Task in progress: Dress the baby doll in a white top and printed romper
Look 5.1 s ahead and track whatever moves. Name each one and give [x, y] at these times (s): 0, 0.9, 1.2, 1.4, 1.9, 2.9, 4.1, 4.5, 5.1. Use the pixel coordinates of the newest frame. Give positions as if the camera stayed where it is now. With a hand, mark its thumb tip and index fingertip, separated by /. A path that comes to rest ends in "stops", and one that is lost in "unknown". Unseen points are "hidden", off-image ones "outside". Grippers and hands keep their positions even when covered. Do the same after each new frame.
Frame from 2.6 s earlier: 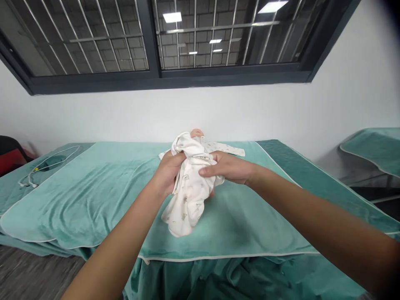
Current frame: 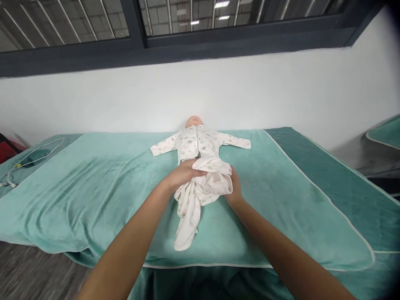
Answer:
white printed romper pants: [200, 187] [201, 175] [197, 174] stops
left hand: [209, 174]/[211, 168] [200, 157]/[202, 155] [197, 159]/[195, 156] [190, 158]/[189, 156] [195, 154]/[193, 152] [191, 154]/[188, 154] [193, 158]/[193, 156] [195, 159]/[194, 157] [191, 157]/[193, 158]

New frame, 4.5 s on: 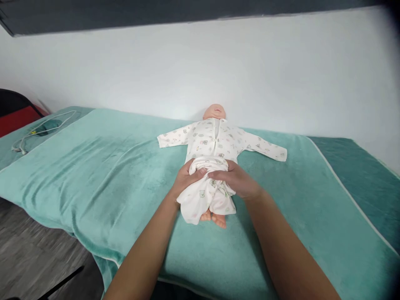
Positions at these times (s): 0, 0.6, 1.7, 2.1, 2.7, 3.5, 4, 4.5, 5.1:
white printed romper pants: [206, 188] [204, 190] [212, 221] [211, 220] [209, 224] [209, 220] [205, 215] [199, 196] [198, 194]
left hand: [207, 169]/[207, 162] [202, 165]/[205, 164] [203, 229]/[201, 225] [195, 225]/[195, 221] [199, 226]/[199, 218] [191, 209]/[190, 209] [186, 189]/[188, 193] [185, 166]/[186, 169] [186, 163]/[185, 163]
right hand: [208, 173]/[204, 171] [205, 188]/[198, 179] [208, 199]/[209, 194] [207, 201]/[209, 197] [202, 201]/[210, 198] [206, 201]/[210, 203] [206, 202]/[207, 204] [207, 190]/[208, 190] [203, 194]/[199, 185]

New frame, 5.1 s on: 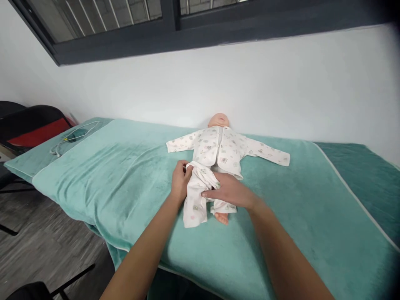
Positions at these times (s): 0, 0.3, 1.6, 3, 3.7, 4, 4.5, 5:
white long-sleeved baby top: [219, 148] [219, 148] [219, 148] [235, 148] [245, 154] stops
left hand: [191, 165]/[190, 166] [191, 190]/[186, 201] [179, 169]/[182, 173] [172, 147]/[171, 151] [167, 157]/[167, 159] [168, 158]/[167, 155] [192, 168]/[192, 172] [192, 179]/[194, 175]
right hand: [204, 191]/[202, 184] [207, 183]/[206, 186] [224, 167]/[223, 169] [249, 156]/[249, 161] [277, 178]/[280, 180] [266, 175]/[269, 173] [231, 186]/[234, 184] [231, 189]/[233, 185]

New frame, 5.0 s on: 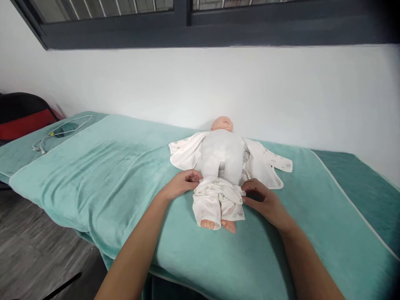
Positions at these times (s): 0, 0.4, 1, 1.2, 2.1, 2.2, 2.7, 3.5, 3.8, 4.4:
white printed romper pants: [218, 200] [217, 199] [217, 199] [217, 198] [219, 196] [219, 193] [221, 190] [221, 186] [222, 189] [219, 184]
left hand: [201, 185]/[202, 181] [199, 181]/[198, 180] [199, 182]/[199, 181] [200, 183]/[199, 181] [203, 177]/[200, 176] [202, 173]/[200, 172] [202, 164]/[201, 163] [203, 159]/[205, 162] [207, 164]/[202, 165] [199, 151]/[196, 154]
right hand: [242, 197]/[243, 192] [241, 195]/[244, 195] [241, 196]/[243, 196] [241, 198]/[240, 195] [243, 190]/[242, 191] [245, 186]/[244, 186] [244, 164]/[244, 166] [238, 172]/[234, 162] [239, 173]/[235, 165] [244, 153]/[242, 159]

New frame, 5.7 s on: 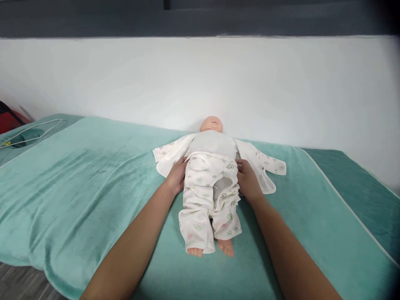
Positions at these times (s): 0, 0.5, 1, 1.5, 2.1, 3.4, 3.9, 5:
left hand: [199, 160]/[196, 156] [199, 159]/[197, 155] [203, 162]/[201, 157] [193, 145]/[190, 147] [193, 156]/[193, 156] [199, 157]/[197, 154] [203, 157]/[203, 154] [197, 148]/[200, 149]
right hand: [228, 167]/[231, 161] [231, 162]/[229, 156] [236, 168]/[233, 160] [235, 159]/[236, 156] [229, 169]/[230, 166] [225, 157]/[226, 156] [225, 161]/[223, 159] [227, 158]/[224, 154]

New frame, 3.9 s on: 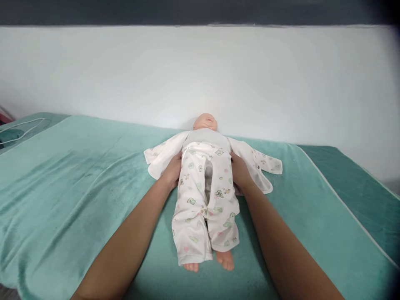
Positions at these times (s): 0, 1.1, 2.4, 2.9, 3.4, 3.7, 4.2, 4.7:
left hand: [197, 157]/[197, 154] [190, 147]/[193, 149] [185, 149]/[184, 147] [190, 146]/[191, 146] [195, 144]/[193, 147] [200, 148]/[197, 148] [196, 140]/[194, 142] [196, 134]/[192, 134]
right hand: [221, 161]/[219, 158] [222, 157]/[219, 154] [225, 158]/[226, 154] [224, 154]/[225, 152] [216, 150]/[222, 151] [217, 141]/[220, 144] [212, 144]/[216, 146] [211, 135]/[215, 137]

